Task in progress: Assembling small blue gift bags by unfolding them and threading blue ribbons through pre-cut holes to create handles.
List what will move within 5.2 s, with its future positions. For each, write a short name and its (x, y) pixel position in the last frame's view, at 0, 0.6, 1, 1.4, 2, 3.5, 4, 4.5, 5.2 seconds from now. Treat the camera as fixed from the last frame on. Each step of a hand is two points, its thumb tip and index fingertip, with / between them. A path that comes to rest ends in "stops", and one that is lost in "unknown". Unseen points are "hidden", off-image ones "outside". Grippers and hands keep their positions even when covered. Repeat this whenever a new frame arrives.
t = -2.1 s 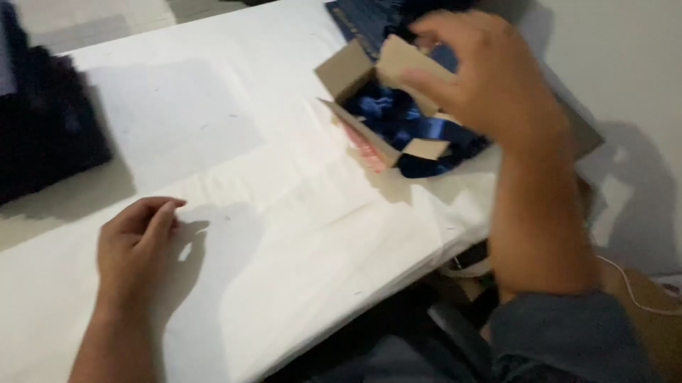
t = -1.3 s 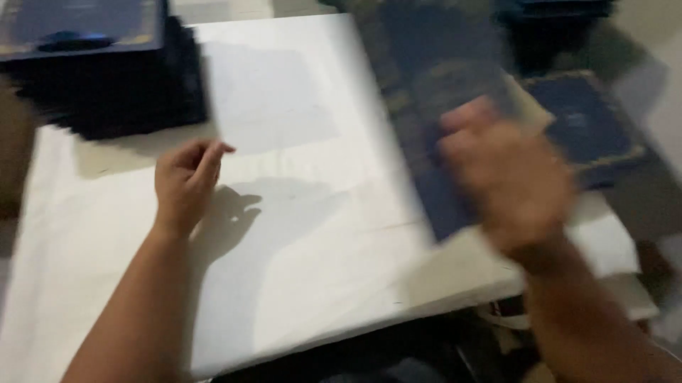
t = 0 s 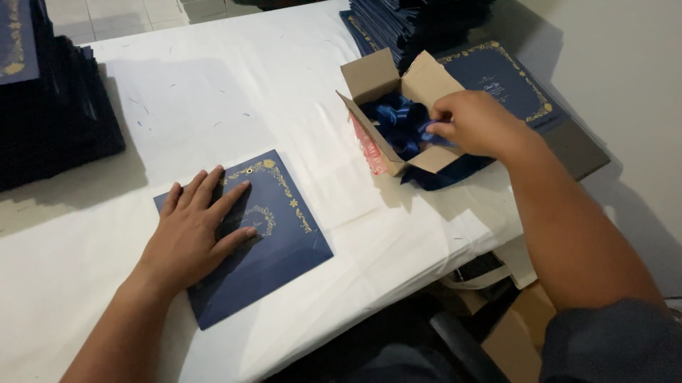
blue satin ribbon: (428, 132) (342, 176) (254, 220) (318, 221) (360, 192) stops
left hand: (256, 231)/(249, 185) (249, 229)/(242, 183) (255, 271)/(262, 223) (233, 232)/(221, 252) (247, 203)/(237, 213) (230, 193)/(232, 193) (234, 196)/(235, 195) (234, 201)/(238, 191) (236, 206)/(238, 202)
right hand: (431, 132)/(437, 131) (480, 4)/(479, 5) (269, 216)/(264, 222) (393, 206)/(398, 214) (265, 241)/(246, 196) (237, 193)/(232, 192) (246, 197)/(243, 197) (248, 193)/(247, 197) (246, 196)/(240, 197)

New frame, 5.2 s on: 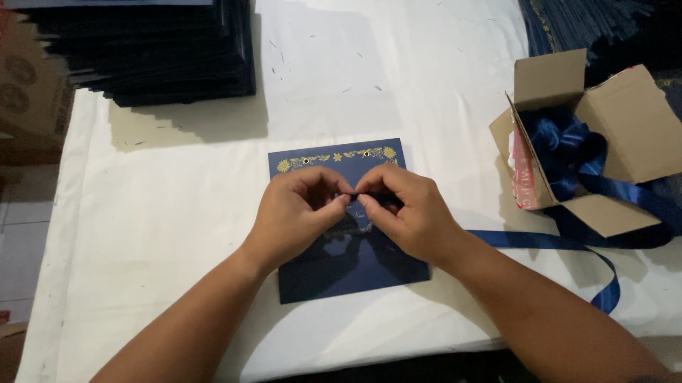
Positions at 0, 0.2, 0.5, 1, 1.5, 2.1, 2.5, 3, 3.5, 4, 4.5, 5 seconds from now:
navy gift bag with gold border: (346, 223) (346, 223) (346, 223) (346, 223) (346, 223) (346, 223) (346, 222) (346, 232) (360, 248) (363, 250) (365, 250) (356, 261)
blue satin ribbon: (505, 239) (502, 237) (499, 237) (500, 236) (496, 235) (496, 233) (529, 239) (527, 235) (520, 235) (516, 234) (518, 236) (518, 230)
left hand: (347, 200)/(351, 196) (348, 199)/(352, 195) (344, 200)/(350, 194) (343, 209)/(355, 208) (347, 201)/(352, 189) (347, 195)/(352, 201) (357, 150)/(355, 130) (357, 159)/(357, 143) (354, 157)/(374, 161) (366, 172)/(382, 160) (371, 172)/(381, 160) (345, 138)/(358, 107)
right hand: (364, 196)/(356, 193) (361, 195)/(354, 197) (362, 195)/(351, 198) (360, 192)/(353, 207) (360, 190)/(356, 196) (357, 197)/(355, 199) (385, 167)/(392, 172) (382, 163)/(382, 168) (381, 170)/(385, 174) (385, 174)/(389, 177) (379, 176)/(385, 181) (362, 199)/(378, 166)

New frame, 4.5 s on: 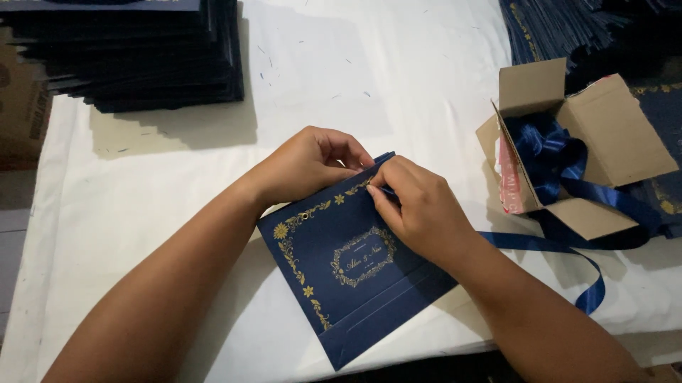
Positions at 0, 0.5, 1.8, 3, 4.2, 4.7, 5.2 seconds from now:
navy gift bag with gold border: (358, 257) (349, 268) (347, 256) (356, 268) stops
blue satin ribbon: (507, 242) (507, 235) (304, 112) (341, 224) (359, 206) (355, 192) (355, 194)
left hand: (363, 180)/(373, 168) (337, 146)/(350, 115) (277, 67)/(296, 74) (322, 210)/(346, 169) (339, 210)/(347, 196) stops
right hand: (372, 184)/(377, 188) (355, 206)/(370, 174) (356, 193)/(352, 155) (349, 220)/(347, 208) (348, 215)/(347, 196) (358, 207)/(353, 203) (358, 207)/(354, 206)

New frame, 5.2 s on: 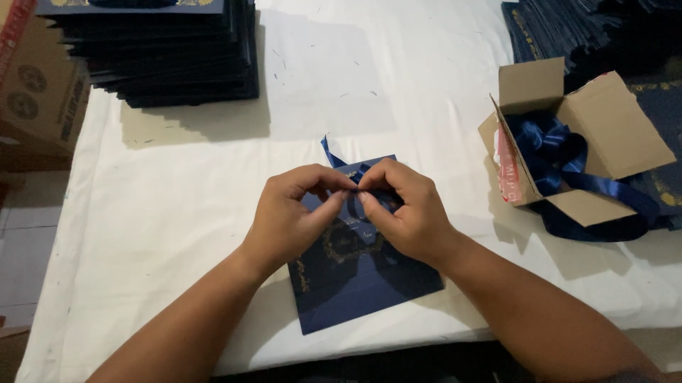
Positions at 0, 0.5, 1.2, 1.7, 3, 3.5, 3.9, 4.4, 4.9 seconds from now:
navy gift bag with gold border: (359, 247) (359, 247) (359, 247) (359, 247) (381, 265) (386, 266) (386, 270) (383, 278) (390, 269)
blue satin ribbon: (359, 179) (359, 178) (358, 180) (360, 178) (395, 190) (392, 191) (376, 192) (322, 203) (362, 237)
left hand: (345, 194)/(354, 184) (347, 204)/(353, 196) (345, 192)/(349, 182) (345, 193)/(351, 203) (336, 205)/(337, 209) (334, 231)/(344, 223) (335, 234)/(346, 224) (277, 146)/(272, 136) (324, 198)/(298, 212)
right hand: (363, 191)/(359, 190) (364, 195)/(356, 196) (364, 187)/(358, 188) (357, 192)/(353, 192) (340, 216)/(348, 218) (337, 227)/(347, 227) (338, 240)/(350, 232) (330, 253)/(336, 207) (375, 171)/(383, 172)

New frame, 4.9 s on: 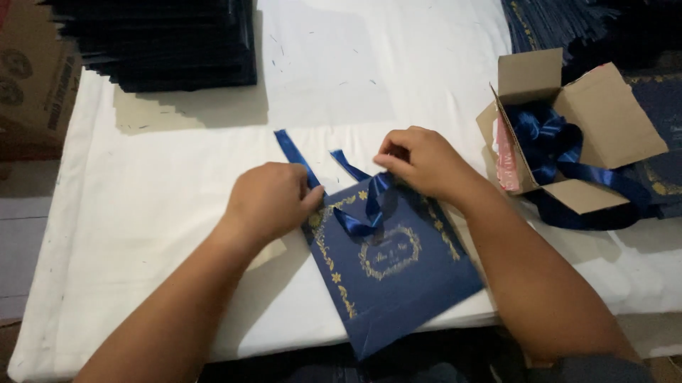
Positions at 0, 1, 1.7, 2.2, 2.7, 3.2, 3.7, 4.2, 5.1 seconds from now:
navy gift bag with gold border: (390, 255) (371, 271) (373, 270) (372, 271) (368, 272) (368, 271) (368, 273) (363, 275) (362, 273)
blue satin ribbon: (362, 224) (360, 210) (357, 200) (358, 206) (351, 205) (352, 201) (353, 215) (350, 221) (349, 209)
left hand: (325, 185)/(298, 199) (310, 157)/(300, 162) (335, 216)/(335, 211) (323, 212)/(326, 209) (315, 209)/(323, 210) (309, 207)/(317, 207) (321, 173)/(298, 187) (312, 170)/(305, 176) (325, 119)/(314, 116)
right hand: (376, 159)/(384, 160) (372, 143)/(392, 148) (380, 185)/(382, 181) (396, 191)/(375, 191) (378, 216)/(386, 200) (385, 196)/(375, 186) (367, 185)/(375, 178) (369, 152)/(370, 154) (354, 130)/(362, 126)

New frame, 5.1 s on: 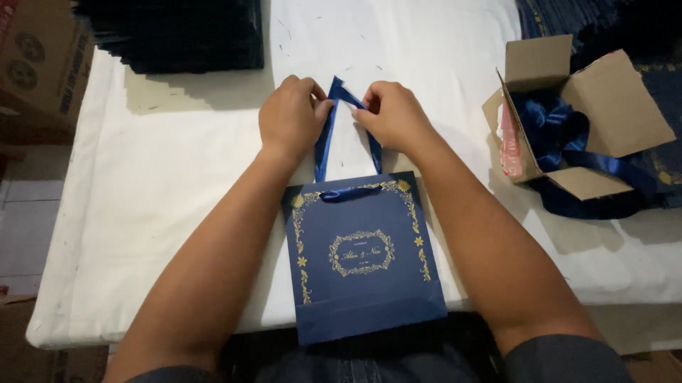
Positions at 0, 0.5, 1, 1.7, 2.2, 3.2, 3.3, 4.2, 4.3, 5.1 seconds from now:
navy gift bag with gold border: (362, 255) (362, 252) (362, 251) (362, 250) (361, 252) (363, 252) (363, 252) (357, 247) (356, 245) (351, 224)
blue satin ribbon: (351, 194) (350, 191) (351, 188) (352, 186) (351, 189) (352, 188) (352, 188) (341, 183) (340, 181) (333, 125)
left hand: (329, 104)/(319, 101) (319, 80)/(330, 79) (325, 80)/(324, 60) (340, 85)/(354, 83) (332, 83)/(335, 81) (333, 102)/(337, 91) (339, 105)/(343, 92) (319, 76)/(324, 80) (318, 75)/(321, 76) (300, 62)/(298, 67)
right hand: (358, 115)/(365, 112) (347, 100)/(359, 83) (347, 97)/(347, 84) (344, 89)/(351, 88) (340, 95)/(338, 98) (339, 101)/(337, 105) (338, 103)/(336, 107) (341, 129)/(334, 118) (340, 128)/(338, 110) (335, 118)/(348, 114)

